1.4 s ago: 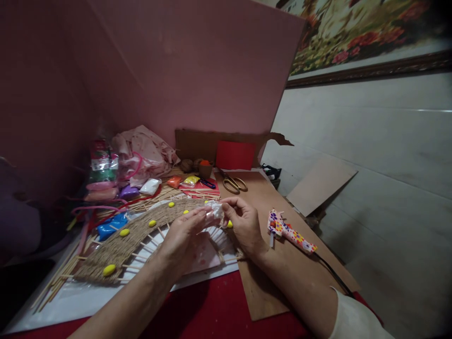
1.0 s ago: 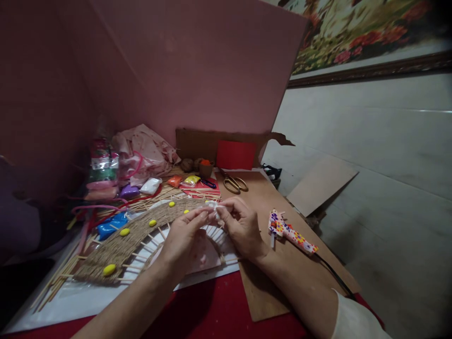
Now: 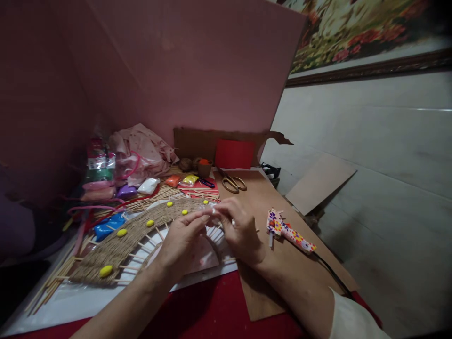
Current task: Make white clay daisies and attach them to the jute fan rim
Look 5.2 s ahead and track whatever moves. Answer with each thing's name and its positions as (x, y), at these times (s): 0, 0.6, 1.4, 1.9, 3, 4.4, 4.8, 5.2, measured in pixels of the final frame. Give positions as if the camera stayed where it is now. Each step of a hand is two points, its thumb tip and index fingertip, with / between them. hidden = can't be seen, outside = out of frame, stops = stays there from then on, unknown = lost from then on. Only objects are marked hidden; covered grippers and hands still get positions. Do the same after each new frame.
clear plastic packet of white clay: (214, 215) (215, 216) (219, 207) (215, 213) (219, 207) (218, 212) (220, 213) (213, 214)
left hand: (214, 215)/(217, 212) (213, 217)/(217, 211) (213, 216)/(214, 203) (212, 208)/(220, 210) (208, 226)/(223, 225) (219, 220)/(222, 210) (220, 220)/(224, 212) (221, 222)/(226, 212)
right hand: (222, 208)/(218, 208) (223, 208)/(219, 209) (231, 201)/(229, 202) (226, 209)/(222, 205) (230, 205)/(225, 205) (227, 204)/(224, 199) (228, 210)/(220, 206) (222, 214)/(213, 209)

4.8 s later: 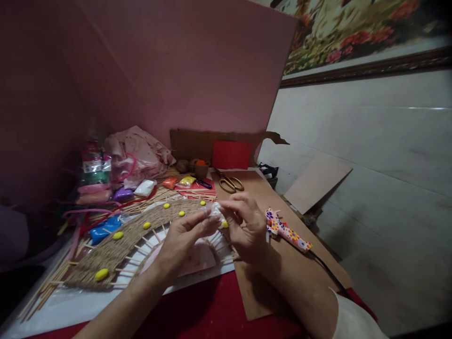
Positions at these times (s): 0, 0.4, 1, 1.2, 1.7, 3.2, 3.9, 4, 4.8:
clear plastic packet of white clay: (215, 214) (209, 215) (216, 212) (216, 204) (211, 200) (206, 201) (213, 214) (211, 210) (216, 211)
left hand: (215, 220)/(220, 212) (217, 223)/(222, 213) (212, 216)/(217, 209) (214, 218)/(218, 205) (209, 225)/(220, 217) (205, 224)/(217, 216) (209, 214)/(213, 208) (208, 212)/(211, 208) (206, 211)/(210, 210)
right hand: (224, 211)/(215, 207) (218, 215)/(209, 210) (223, 209)/(218, 208) (222, 208)/(217, 209) (228, 212)/(220, 205) (220, 220)/(208, 212) (219, 212)/(214, 207) (221, 209)/(218, 207) (235, 199)/(236, 195)

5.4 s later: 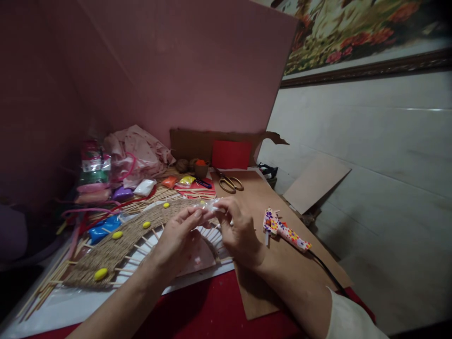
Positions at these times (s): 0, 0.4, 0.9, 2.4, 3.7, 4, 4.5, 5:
clear plastic packet of white clay: (209, 210) (215, 207) (207, 215) (212, 213) (211, 214) (209, 215) (208, 217) (205, 225)
small lump of white clay: (218, 208) (232, 197) (211, 217) (227, 205) (222, 208) (219, 209) (219, 212) (207, 220)
left hand: (206, 209)/(206, 210) (206, 210)/(206, 214) (204, 212)/(205, 214) (204, 213)/(210, 213) (205, 210)/(211, 211) (201, 213)/(206, 213) (202, 214)/(205, 216) (206, 217)/(210, 219)
right hand: (220, 209)/(218, 205) (230, 201)/(231, 197) (217, 217)/(211, 215) (228, 209)/(226, 205) (218, 210)/(218, 205) (221, 214)/(220, 209) (223, 216)/(219, 209) (213, 219)/(207, 216)

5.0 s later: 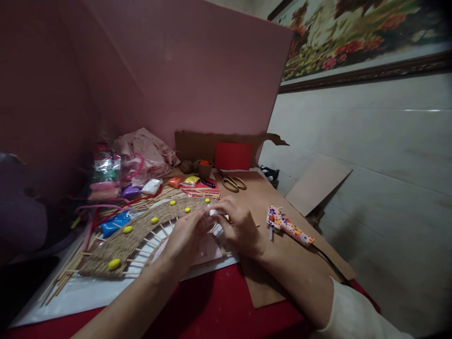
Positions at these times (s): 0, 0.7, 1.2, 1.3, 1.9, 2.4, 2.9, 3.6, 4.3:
clear plastic packet of white clay: (211, 217) (211, 214) (214, 211) (216, 211) (214, 210) (211, 209) (211, 209) (210, 208) (215, 203)
small lump of white clay: (213, 213) (216, 211) (223, 202) (228, 199) (226, 200) (218, 201) (218, 207) hidden hidden
left hand: (212, 209)/(216, 211) (210, 206)/(217, 206) (211, 206)/(219, 207) (208, 206)/(215, 208) (208, 206)/(215, 207) (205, 206)/(214, 206) (207, 206)/(216, 207) (203, 203)/(214, 203) (204, 204)/(209, 206)
right hand: (219, 211)/(214, 209) (218, 211)/(213, 209) (226, 204)/(220, 202) (232, 197)/(226, 196) (228, 200)/(225, 199) (221, 208)/(215, 196) (216, 211)/(214, 207) (218, 207)/(218, 198) (235, 190)/(235, 197)

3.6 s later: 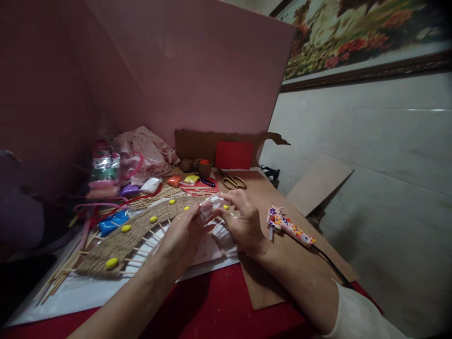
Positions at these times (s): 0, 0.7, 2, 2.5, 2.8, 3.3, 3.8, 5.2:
small lump of white clay: hidden hidden hidden (228, 197) (223, 203) (244, 190) (233, 198) (219, 202)
left hand: (203, 202)/(214, 202) (203, 203)/(209, 206) (201, 202)/(208, 202) (203, 208)/(210, 208) (208, 205)/(211, 201) (208, 207)/(207, 212) (207, 204)/(213, 207) (210, 205)/(217, 208)
right hand: (218, 206)/(218, 197) (235, 189)/(235, 196) (218, 210)/(214, 204) (231, 193)/(230, 191) (222, 206)/(218, 198) (239, 188)/(239, 188) (227, 198)/(226, 193) (220, 209)/(217, 204)

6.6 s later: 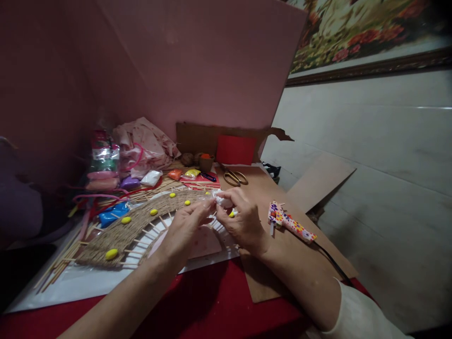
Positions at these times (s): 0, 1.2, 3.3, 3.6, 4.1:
left hand: (216, 202)/(224, 206) (214, 200)/(225, 198) (216, 203)/(221, 205) (218, 202)/(223, 206) (213, 199)/(220, 197)
right hand: (220, 205)/(216, 198) (226, 197)/(223, 197) (219, 205)/(219, 202) (225, 201)/(222, 203) (223, 202)/(217, 198)

